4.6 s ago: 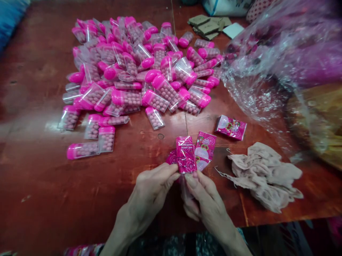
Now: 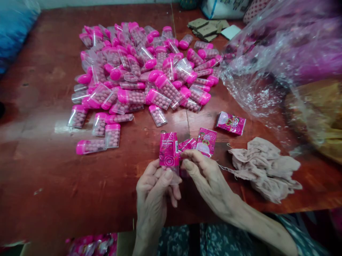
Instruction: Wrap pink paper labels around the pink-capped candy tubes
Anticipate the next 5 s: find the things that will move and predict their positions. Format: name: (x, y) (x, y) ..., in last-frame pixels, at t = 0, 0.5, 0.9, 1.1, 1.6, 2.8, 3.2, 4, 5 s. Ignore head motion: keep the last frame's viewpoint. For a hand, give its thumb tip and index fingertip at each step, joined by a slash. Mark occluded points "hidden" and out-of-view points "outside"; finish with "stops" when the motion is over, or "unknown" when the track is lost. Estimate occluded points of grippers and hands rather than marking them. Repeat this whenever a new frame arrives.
pink-capped candy tube: (169, 167) (172, 172) (173, 171) (179, 170) (176, 169) (170, 181) (172, 179) (167, 190) (171, 184)
pink printed label sleeve: (169, 150) (173, 158) (173, 156) (180, 158) (174, 155) (167, 168) (166, 166) (154, 175) (166, 172)
left hand: (173, 169)/(172, 164) (175, 177)/(173, 169) (178, 176)/(174, 175) (182, 174)/(176, 171) (169, 175)/(168, 168) (175, 175)/(193, 179) (163, 168)/(180, 167) (142, 179)/(161, 158) (180, 176)/(191, 180)
right hand: (185, 160)/(181, 163) (175, 172)/(172, 184) (171, 170)/(174, 175) (179, 169)/(180, 178) (176, 181)/(175, 187) (175, 193)/(169, 196) (177, 190)/(176, 200) (170, 204)/(166, 205) (174, 200)/(168, 198)

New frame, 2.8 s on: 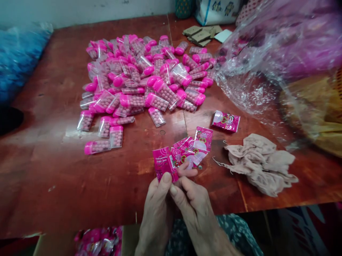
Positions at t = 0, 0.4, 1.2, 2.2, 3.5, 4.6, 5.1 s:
pink-capped candy tube: (168, 175) (169, 173) (163, 181) (168, 177) (167, 184) (176, 173) (187, 177)
pink printed label sleeve: (165, 164) (164, 162) (152, 168) (164, 167) (167, 175) (177, 170) (188, 175)
left hand: (171, 169)/(188, 173) (161, 163)/(177, 163) (140, 169)/(157, 153) (176, 169)/(186, 173) (167, 167)/(177, 175) (178, 179)/(174, 163) (181, 190)/(172, 166)
right hand: (172, 186)/(167, 189) (173, 182)/(173, 192) (166, 193)/(163, 196) (171, 192)/(166, 191) (184, 169)/(182, 158) (175, 175)/(174, 163) (176, 175)/(171, 185)

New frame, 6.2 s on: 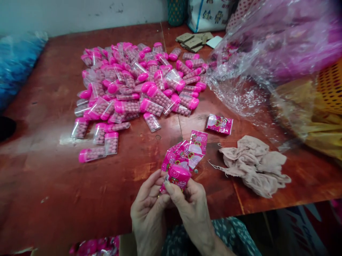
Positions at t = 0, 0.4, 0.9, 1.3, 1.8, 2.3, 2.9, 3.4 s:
pink-capped candy tube: (176, 181) (178, 178) (176, 175) (174, 171) (165, 188) (163, 197) (158, 199) (158, 195)
pink printed label sleeve: (177, 178) (179, 173) (177, 170) (175, 168) (165, 187) (162, 195) (161, 200) (161, 196)
left hand: (168, 191)/(158, 173) (173, 188)/(168, 176) (175, 183)/(167, 170) (171, 183)/(165, 167) (160, 179)/(167, 173) (154, 186)/(164, 181) (156, 198)/(169, 192) (146, 195)/(166, 179)
right hand: (167, 183)/(164, 190) (179, 167)/(175, 178) (177, 166)/(174, 176) (167, 176)/(166, 176) (161, 205)/(156, 190) (169, 223)/(158, 189) (170, 221)/(154, 198) (171, 207)/(164, 196)

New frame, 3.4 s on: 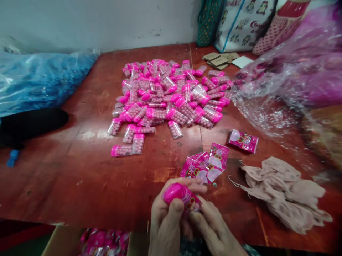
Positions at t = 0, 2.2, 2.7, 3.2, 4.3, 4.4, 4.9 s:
crumpled beige cloth: (285, 192) (285, 192) (285, 192) (288, 189) (278, 178) (278, 176) (295, 191)
pink-capped candy tube: (121, 151) (121, 151) (121, 151) (121, 151) (131, 146) (143, 146) (162, 159)
pink-capped candy tube: (138, 144) (138, 144) (138, 144) (138, 144) (145, 143) (158, 142) (179, 152)

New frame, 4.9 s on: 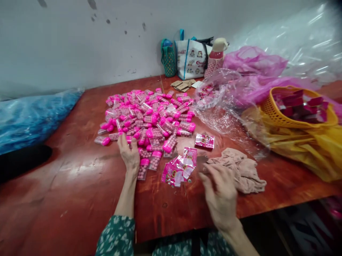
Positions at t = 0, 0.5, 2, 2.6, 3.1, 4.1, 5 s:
pink printed label sleeve: (170, 174) (172, 171) (179, 181) (171, 183) (174, 181) (164, 180) (162, 185)
left hand: (135, 139)/(125, 132) (147, 171)/(144, 162) (175, 178)/(174, 176) (163, 175)/(162, 185) (168, 181)/(164, 174) (157, 178)/(156, 177) (152, 180)/(158, 181)
right hand: (204, 174)/(203, 165) (180, 173)/(175, 172) (185, 174)/(183, 178) (173, 182)/(174, 181) (181, 173)/(184, 188) (176, 179)/(174, 177) (172, 186)/(168, 188)

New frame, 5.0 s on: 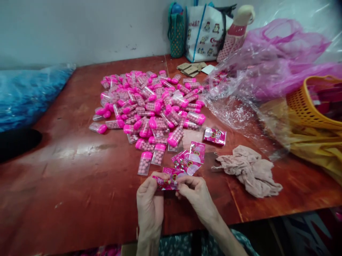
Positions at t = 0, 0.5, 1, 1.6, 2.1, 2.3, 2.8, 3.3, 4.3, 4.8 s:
pink printed label sleeve: (166, 183) (143, 174) (140, 170) (149, 174) (147, 172) (148, 169) (155, 170) (155, 169) (156, 166) (158, 163)
pink-capped candy tube: (175, 137) (173, 138) (170, 165) (173, 176) (169, 180) (172, 181) (172, 186) (170, 182) (168, 182) (167, 179)
left hand: (156, 179)/(163, 180) (130, 173)/(134, 171) (128, 170)/(131, 167) (140, 172)/(145, 169) (153, 170)/(144, 162) (158, 167)/(150, 160) (162, 174)/(169, 175) (164, 175)/(168, 173) (164, 174)/(169, 176) unknown
right hand: (178, 185)/(173, 187) (180, 140)/(169, 132) (171, 157)/(170, 159) (176, 171)/(173, 170) (171, 181)/(169, 178) (174, 182)/(173, 175) (172, 188)/(172, 178) (171, 187)/(169, 189) (171, 186)/(165, 188) (170, 182)/(166, 191)

